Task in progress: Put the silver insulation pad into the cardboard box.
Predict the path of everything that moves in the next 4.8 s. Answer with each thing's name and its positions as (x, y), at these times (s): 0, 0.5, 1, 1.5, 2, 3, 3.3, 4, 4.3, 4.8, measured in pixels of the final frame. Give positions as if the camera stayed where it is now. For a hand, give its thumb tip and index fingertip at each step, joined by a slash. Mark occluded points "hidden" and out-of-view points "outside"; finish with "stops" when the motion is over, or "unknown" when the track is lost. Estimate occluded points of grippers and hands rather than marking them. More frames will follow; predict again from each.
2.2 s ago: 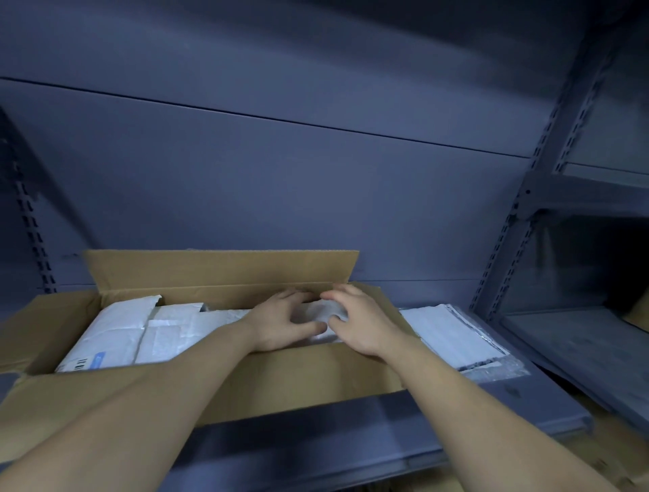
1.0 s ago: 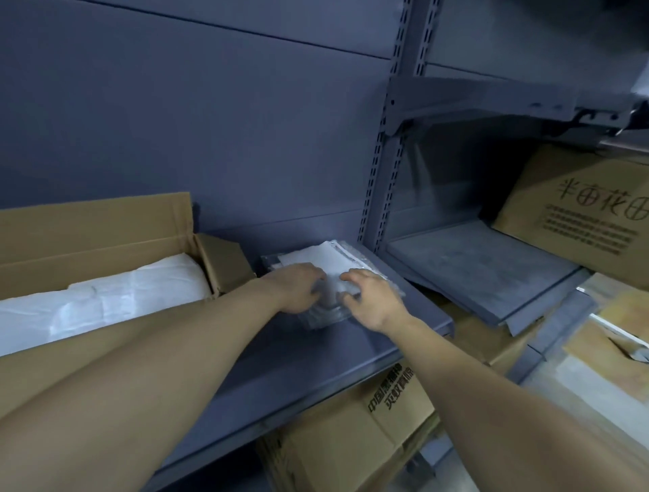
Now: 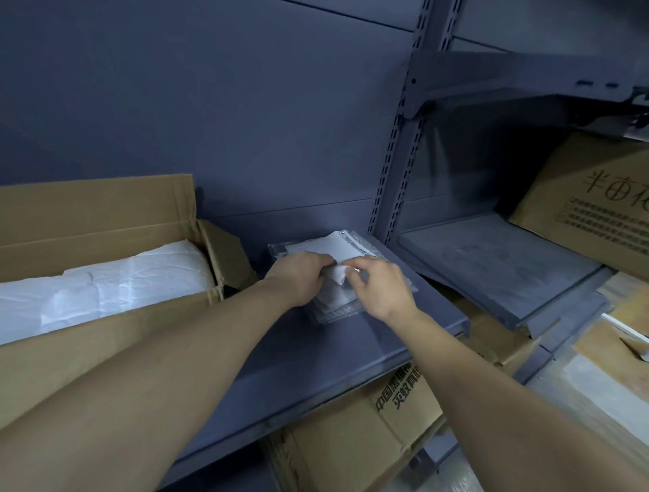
narrow silver insulation pad: (331, 260) (333, 229) (284, 219) (101, 229) outside outside outside outside outside outside
left hand: (320, 270)/(333, 264) (310, 218)/(300, 235) (255, 200)/(233, 158) (81, 250)/(79, 210) outside outside outside outside outside outside
right hand: (351, 268)/(342, 264) (369, 238)/(397, 201) (323, 221)/(345, 174) (157, 226)/(147, 203) outside outside outside outside outside outside

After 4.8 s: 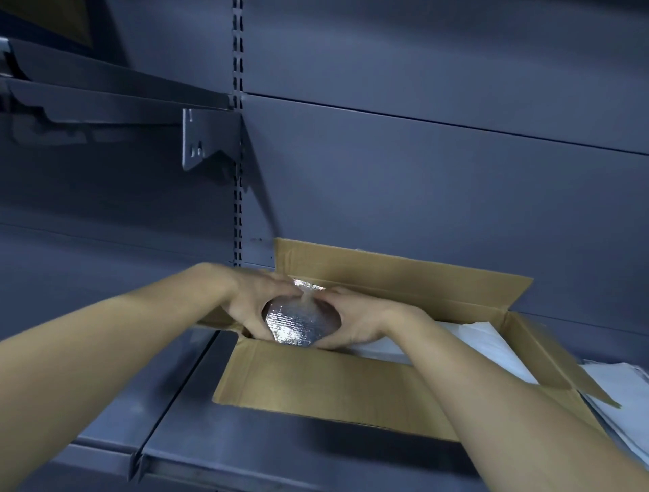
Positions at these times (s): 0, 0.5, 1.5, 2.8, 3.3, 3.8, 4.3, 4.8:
left hand: (274, 343)/(305, 290) (269, 347)/(305, 293) (280, 351)/(314, 298) (286, 346)/(314, 291) (291, 328)/(301, 280) (280, 336)/(300, 314) (273, 341)/(293, 315) (285, 330)/(294, 314)
right hand: (312, 347)/(309, 297) (309, 352)/(299, 293) (294, 333)/(305, 288) (312, 351)/(312, 291) (326, 317)/(330, 280) (300, 340)/(301, 312) (297, 339)/(300, 310) (310, 331)/(311, 312)

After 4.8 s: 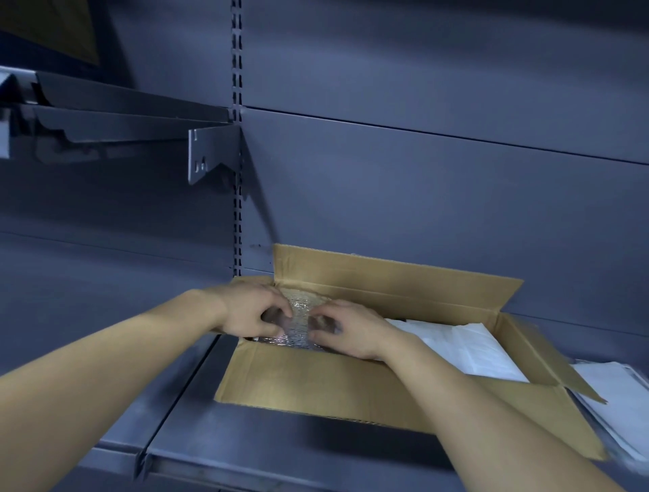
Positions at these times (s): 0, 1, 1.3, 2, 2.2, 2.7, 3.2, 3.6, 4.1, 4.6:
left hand: (284, 333)/(292, 317) (291, 311)/(293, 302) (293, 317)/(297, 298) (295, 315)/(297, 295) (295, 310)/(299, 293) (300, 311)/(305, 287) (374, 332)/(372, 294) (506, 355)/(485, 316) outside/(646, 367) outside/(640, 395)
right hand: (308, 334)/(309, 315) (304, 307)/(313, 304) (300, 309)/(302, 293) (304, 313)/(309, 303) (303, 312)/(310, 302) (319, 305)/(318, 292) (385, 319)/(382, 294) (522, 337)/(514, 311) outside outside/(648, 404)

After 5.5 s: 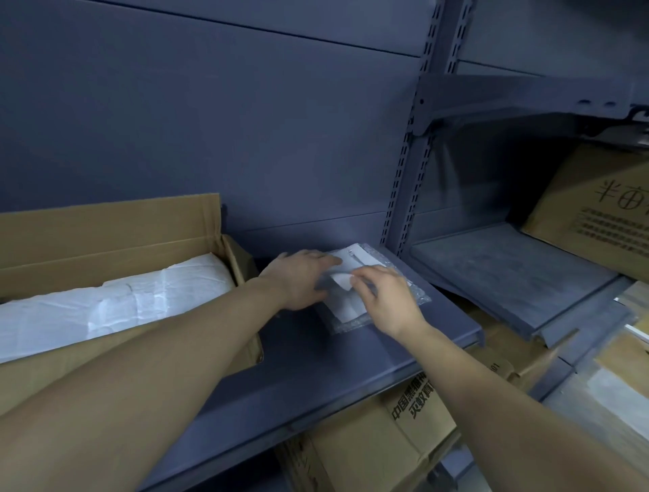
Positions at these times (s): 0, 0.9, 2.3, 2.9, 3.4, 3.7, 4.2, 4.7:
silver insulation pad: (343, 273) (336, 232) (13, 302) outside (14, 336) (19, 334) (19, 330) (6, 331)
left hand: (330, 287)/(340, 254) (295, 214)/(298, 226) outside outside outside outside outside outside
right hand: (354, 278)/(351, 279) (370, 233)/(399, 196) (19, 311)/(44, 280) outside/(26, 276) (18, 366)/outside (21, 371)/(10, 300) outside/(16, 293) (2, 367)/(7, 288)

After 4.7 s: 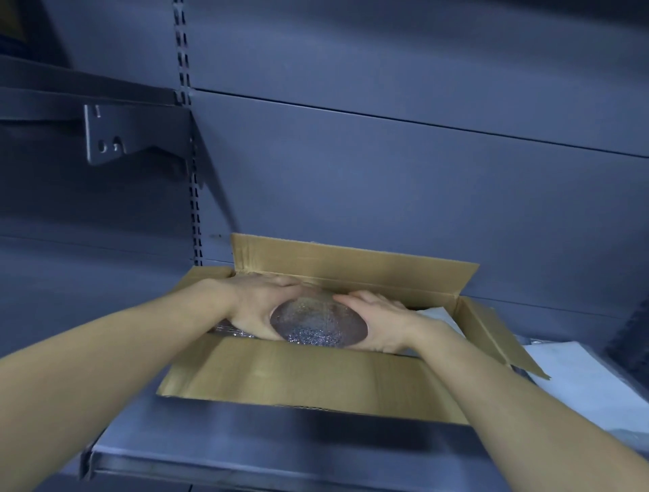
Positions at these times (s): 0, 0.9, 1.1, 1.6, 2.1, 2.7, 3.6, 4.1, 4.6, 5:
silver insulation pad: (588, 383) (588, 383) (588, 383) (588, 383) (588, 383) (588, 383) (588, 383) (589, 377) (639, 337) (561, 284)
left hand: (293, 346)/(321, 289) (295, 345)/(314, 292) (308, 319)/(311, 291) (316, 316)/(313, 286) (367, 333)/(361, 292) (545, 370)/(508, 318) (593, 443)/(573, 384) (594, 426)/(588, 393) (607, 312)/(603, 330) (517, 259)/(533, 277)
right hand: (335, 348)/(332, 294) (335, 351)/(330, 298) (335, 314)/(339, 290) (337, 306)/(340, 295) (390, 320)/(393, 297) (547, 362)/(545, 338) (603, 429)/(592, 398) (631, 407)/(609, 398) outside (631, 308)/outside

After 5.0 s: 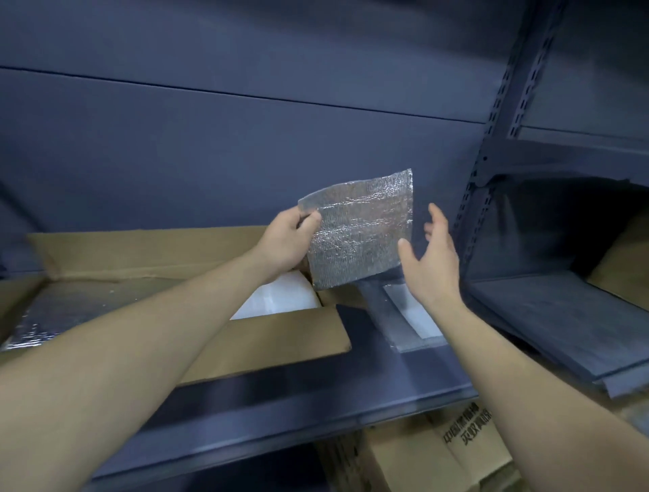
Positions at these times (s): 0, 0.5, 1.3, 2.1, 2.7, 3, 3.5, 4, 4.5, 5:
silver insulation pad: (360, 228) (232, 224) (226, 283) (227, 297) (232, 305) (233, 306) (225, 303) (226, 307) (226, 307) (223, 300)
left hand: (318, 212)/(329, 226) (175, 198)/(174, 200) (182, 257)/(163, 218) (206, 324)/(218, 281) (199, 329)/(230, 292) (205, 325)/(233, 286) (206, 324)/(224, 277) (204, 338)/(229, 285) (202, 340)/(229, 283) (200, 310)/(210, 272)
right hand: (405, 237)/(434, 204) (275, 223)/(293, 183) (265, 291)/(264, 290) (237, 321)/(233, 280) (251, 326)/(234, 282) (252, 330)/(233, 284) (234, 322)/(230, 271) (239, 329)/(231, 283) (246, 329)/(233, 282) (233, 294)/(243, 267)

